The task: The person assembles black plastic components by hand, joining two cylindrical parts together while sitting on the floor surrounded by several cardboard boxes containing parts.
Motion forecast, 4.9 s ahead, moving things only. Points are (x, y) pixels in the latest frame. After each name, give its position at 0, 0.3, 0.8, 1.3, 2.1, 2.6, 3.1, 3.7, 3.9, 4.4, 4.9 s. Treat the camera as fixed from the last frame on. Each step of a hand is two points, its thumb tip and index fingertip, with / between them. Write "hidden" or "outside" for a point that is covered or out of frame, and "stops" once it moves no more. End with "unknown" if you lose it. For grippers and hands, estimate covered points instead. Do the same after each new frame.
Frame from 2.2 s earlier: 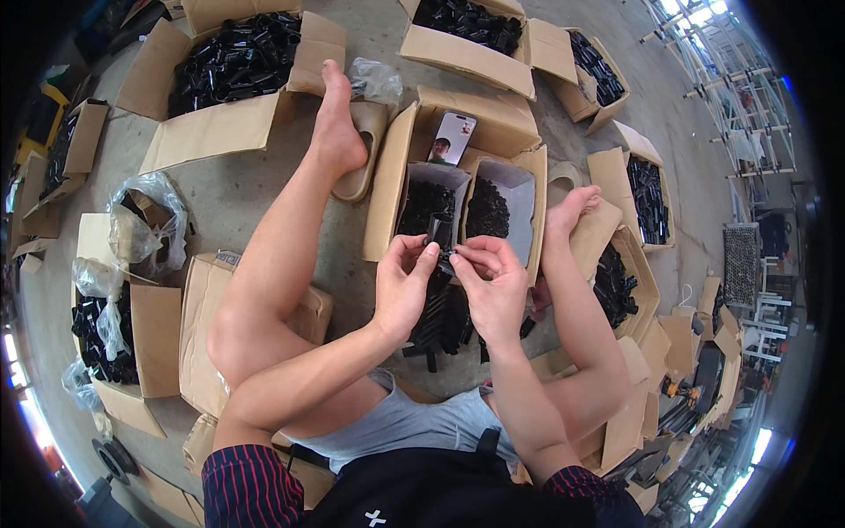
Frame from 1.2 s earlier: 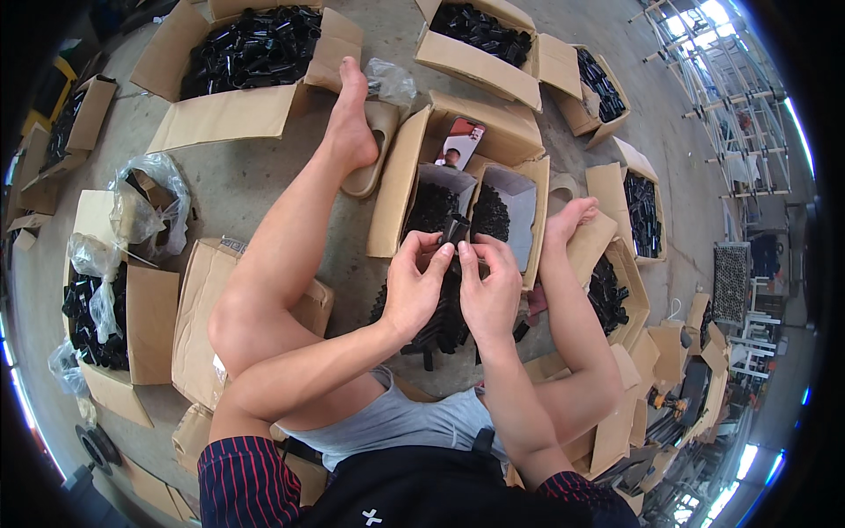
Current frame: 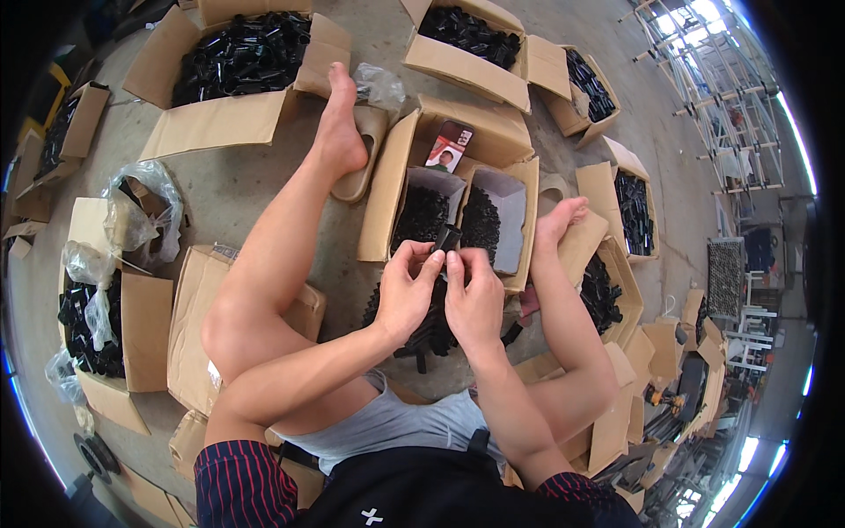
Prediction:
black multi-arm pipe joint assembly: (446, 243) (444, 243) (448, 243) (449, 257) (451, 258) (448, 258) (444, 255) (456, 263) (460, 263) (481, 264) (477, 260)
left hand: (440, 254)/(437, 250) (438, 253)/(435, 250) (441, 253)/(436, 250) (435, 242)/(445, 255) (443, 247)/(446, 250) (439, 245)/(437, 244) (432, 245)/(435, 246) (449, 254)/(445, 249) (456, 263)/(448, 250) (473, 305)/(469, 257) (472, 299)/(471, 268)
right hand: (452, 258)/(460, 259) (449, 257)/(459, 260) (454, 256)/(457, 260) (461, 284)/(458, 254) (484, 280)/(491, 251) (481, 278)/(482, 261) (451, 289)/(465, 272) (474, 278)/(474, 272) (480, 276)/(478, 268) (512, 274)/(499, 271) (507, 274)/(497, 269)

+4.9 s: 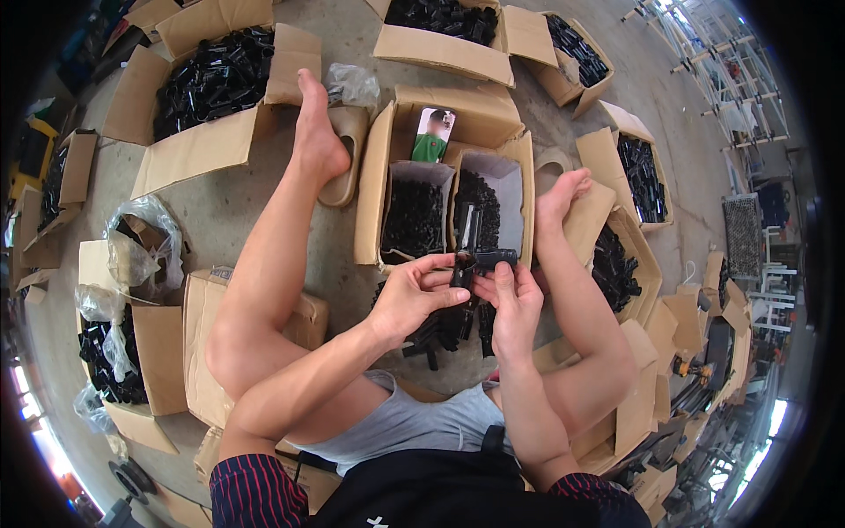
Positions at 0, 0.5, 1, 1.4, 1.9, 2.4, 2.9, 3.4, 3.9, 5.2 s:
black multi-arm pipe joint assembly: (470, 253) (471, 253) (468, 257) (464, 256) (335, 144) (349, 177) (385, 206) (400, 231) (401, 237) (399, 238)
left hand: (467, 296)/(465, 263) (465, 296)/(464, 263) (464, 299)/(459, 270) (460, 296)/(453, 269) (311, 197)/(298, 153) (317, 216)/(313, 166) (350, 239)/(349, 192) (388, 260)/(390, 206) (393, 259)/(392, 209) (391, 252)/(386, 219)
right hand: (503, 265)/(494, 259) (507, 265)/(494, 258) (504, 265)/(489, 262) (497, 262)/(487, 259) (463, 208)/(457, 201) (412, 205)/(408, 198) (451, 188)/(453, 182) (414, 238)/(406, 226) (413, 242)/(407, 233) (413, 234)/(411, 228)

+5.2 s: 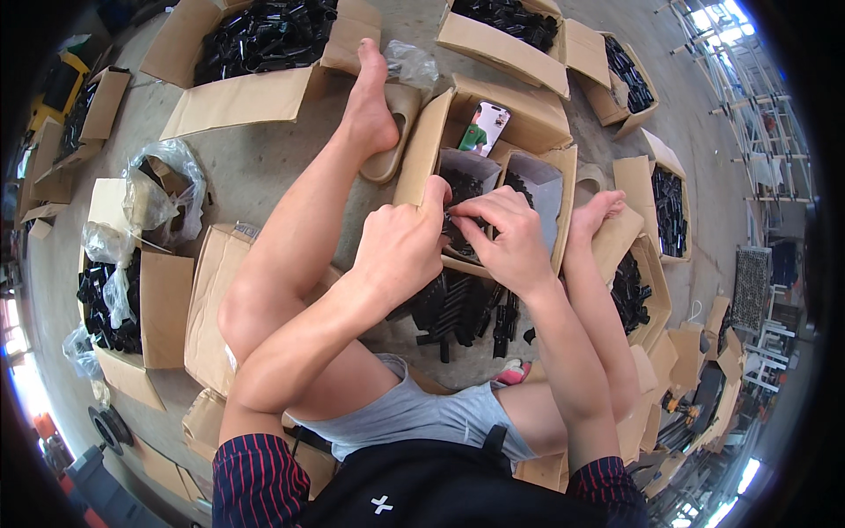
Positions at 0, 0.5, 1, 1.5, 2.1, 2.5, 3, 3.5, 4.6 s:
black multi-arm pipe joint assembly: (448, 222) (448, 221) (471, 202) (483, 183) (508, 194) (517, 198) (513, 192) (520, 192) (488, 209)
left hand: (435, 234)/(438, 200) (435, 240)/(436, 202) (443, 228)/(434, 194) (461, 201)/(454, 191) (481, 228)/(473, 207) (487, 238)/(475, 212) (484, 231)/(471, 208) (483, 227)/(473, 206) (472, 230)/(470, 225)
right hand: (463, 221)/(462, 214) (462, 221)/(464, 216) (523, 190)/(525, 178) (531, 191)/(522, 179) (552, 211)/(545, 175) (571, 222)/(547, 184) (564, 219)/(544, 179) (559, 221)/(556, 172) (494, 260)/(500, 240)

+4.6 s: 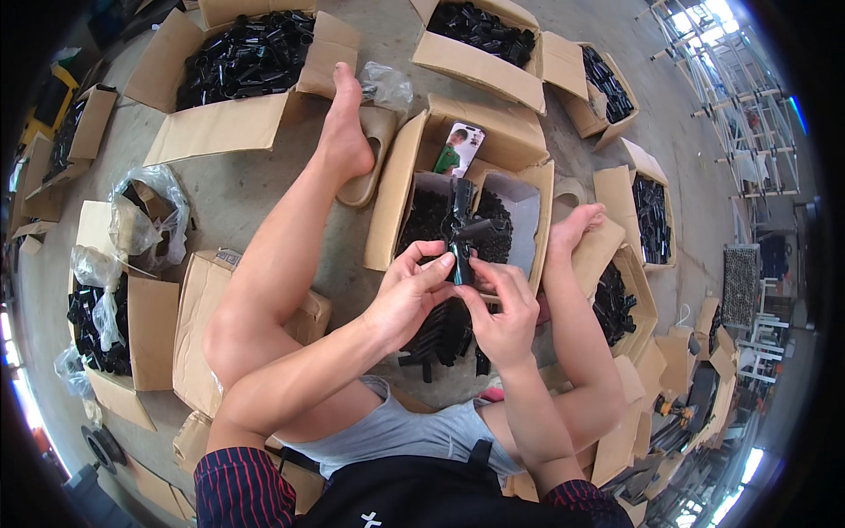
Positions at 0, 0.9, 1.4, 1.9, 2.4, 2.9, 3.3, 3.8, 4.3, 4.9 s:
black multi-arm pipe joint assembly: (461, 234) (449, 227) (430, 226) (430, 222) (437, 223) (440, 223) (441, 226) (441, 224) (441, 226) (443, 235)
left hand: (445, 255)/(444, 249) (442, 254)/(443, 248) (424, 247)/(421, 247) (431, 250)/(423, 246) (438, 258)/(426, 248) (441, 259)/(427, 248) (443, 261)/(428, 249) (444, 259)/(428, 247) (444, 261)/(428, 248) (440, 272)/(426, 258)
right hand: (468, 284)/(473, 264) (520, 248)/(519, 239) (485, 236)/(494, 234) (475, 236)/(479, 230) (447, 246)/(451, 244) (448, 241)/(456, 250) (454, 246)/(453, 249) (459, 249)/(462, 245) (455, 246)/(459, 249) (454, 257)/(453, 261)

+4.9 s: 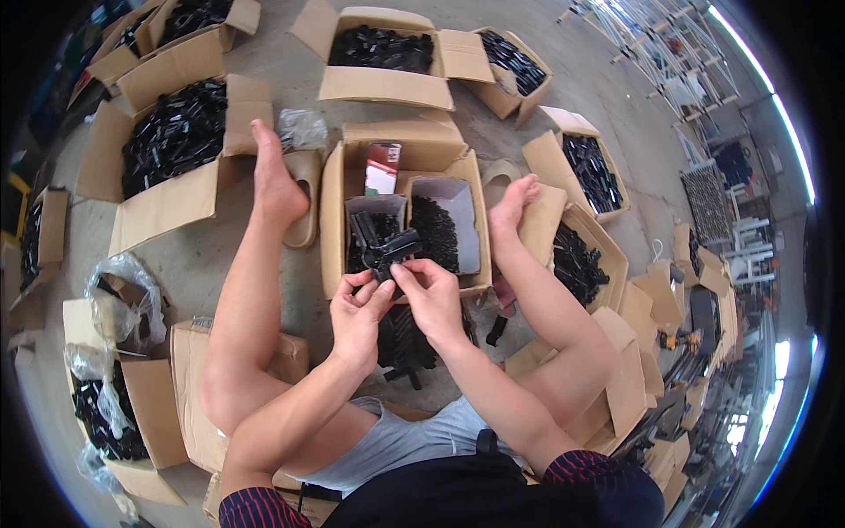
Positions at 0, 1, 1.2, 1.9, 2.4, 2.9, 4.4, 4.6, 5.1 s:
black multi-arm pipe joint assembly: (380, 251) (386, 264) (386, 263) (392, 271) (423, 285) (517, 294) hidden (606, 378) (518, 368)
left hand: (387, 284)/(371, 275) (387, 296)/(374, 287) (389, 298)/(376, 289) (394, 303)/(381, 293) (417, 314)/(405, 302) (440, 335)/(433, 307) (413, 316)/(408, 306) (406, 310)/(402, 305) (366, 252)/(368, 251)
right hand: (395, 267)/(398, 271) (401, 282)/(405, 279) (398, 287)/(402, 285) (404, 291)/(406, 291) (446, 295)/(452, 279) (554, 284)/(531, 295) (584, 374)/(608, 351) (593, 385)/(607, 373) (531, 381)/(536, 351)

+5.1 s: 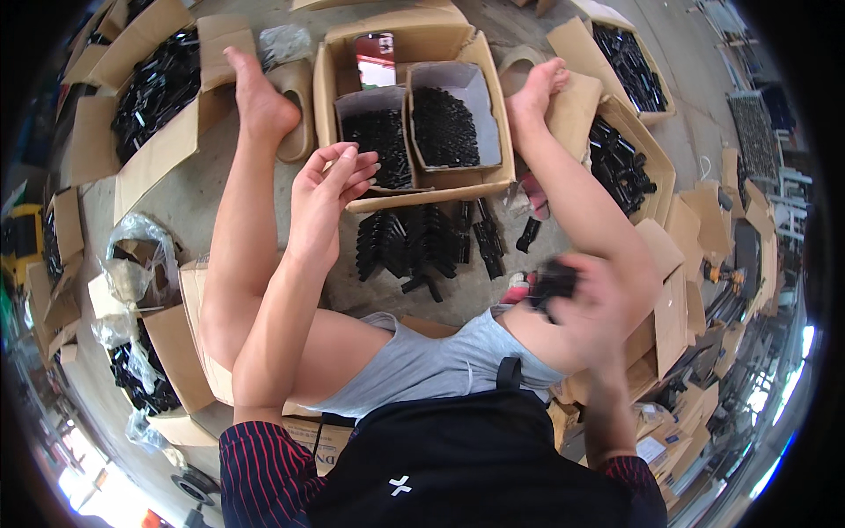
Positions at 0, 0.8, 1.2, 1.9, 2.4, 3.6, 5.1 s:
black angled pipe joint halves: (422, 282) (422, 282) (422, 282) (428, 287) (470, 223) (468, 221) (278, 106)
left hand: (361, 147)/(366, 147) (359, 146)/(364, 146) (374, 156)/(378, 155) (395, 170)/(398, 168) (463, 255)/(462, 237) (462, 243)/(477, 225) (284, 125)/(288, 106)
right hand: (566, 304)/(573, 268) (508, 230)/(512, 231) (446, 290)/(455, 274) (435, 299)/(434, 285) (471, 227)/(488, 221) (470, 220)/(484, 209) (418, 144)/(413, 142)

